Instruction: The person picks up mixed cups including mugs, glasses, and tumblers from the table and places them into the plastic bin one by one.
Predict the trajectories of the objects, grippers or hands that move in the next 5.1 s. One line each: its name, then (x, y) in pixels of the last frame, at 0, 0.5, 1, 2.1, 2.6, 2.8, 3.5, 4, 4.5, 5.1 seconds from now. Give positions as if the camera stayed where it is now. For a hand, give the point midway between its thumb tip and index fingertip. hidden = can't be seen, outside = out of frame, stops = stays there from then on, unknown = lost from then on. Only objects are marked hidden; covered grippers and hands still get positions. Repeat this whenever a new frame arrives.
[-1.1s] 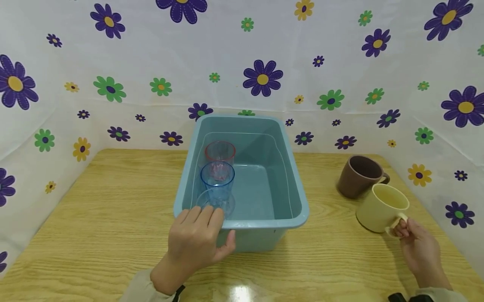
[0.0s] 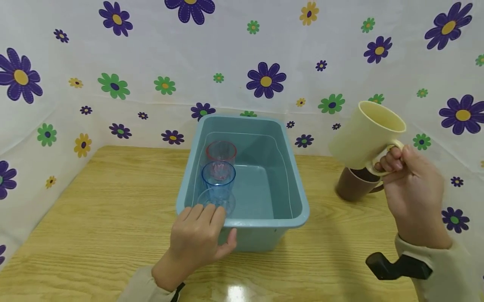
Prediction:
pale yellow mug: (367, 136) (294, 101) (261, 107) (252, 155) (249, 165) (248, 166) (250, 163) stops
right hand: (386, 149) (312, 106) (269, 109) (254, 145) (250, 151) (246, 156) (241, 174) (241, 169) unknown

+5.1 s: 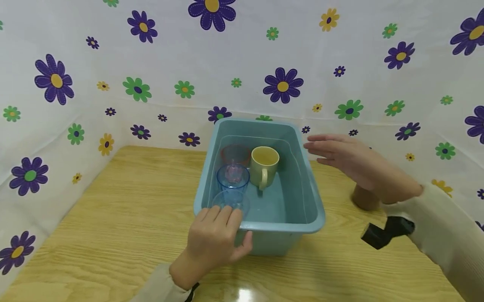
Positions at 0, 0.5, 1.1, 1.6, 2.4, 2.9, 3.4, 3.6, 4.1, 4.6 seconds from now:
brown mug: (367, 195) (367, 195) (367, 195) (379, 187) (381, 188) (380, 189) (368, 163) (357, 146) (293, 140) hidden
right hand: (299, 143) (379, 165) (380, 180) (369, 172) (376, 184) (378, 187) (368, 165) (359, 148) (303, 135) unknown

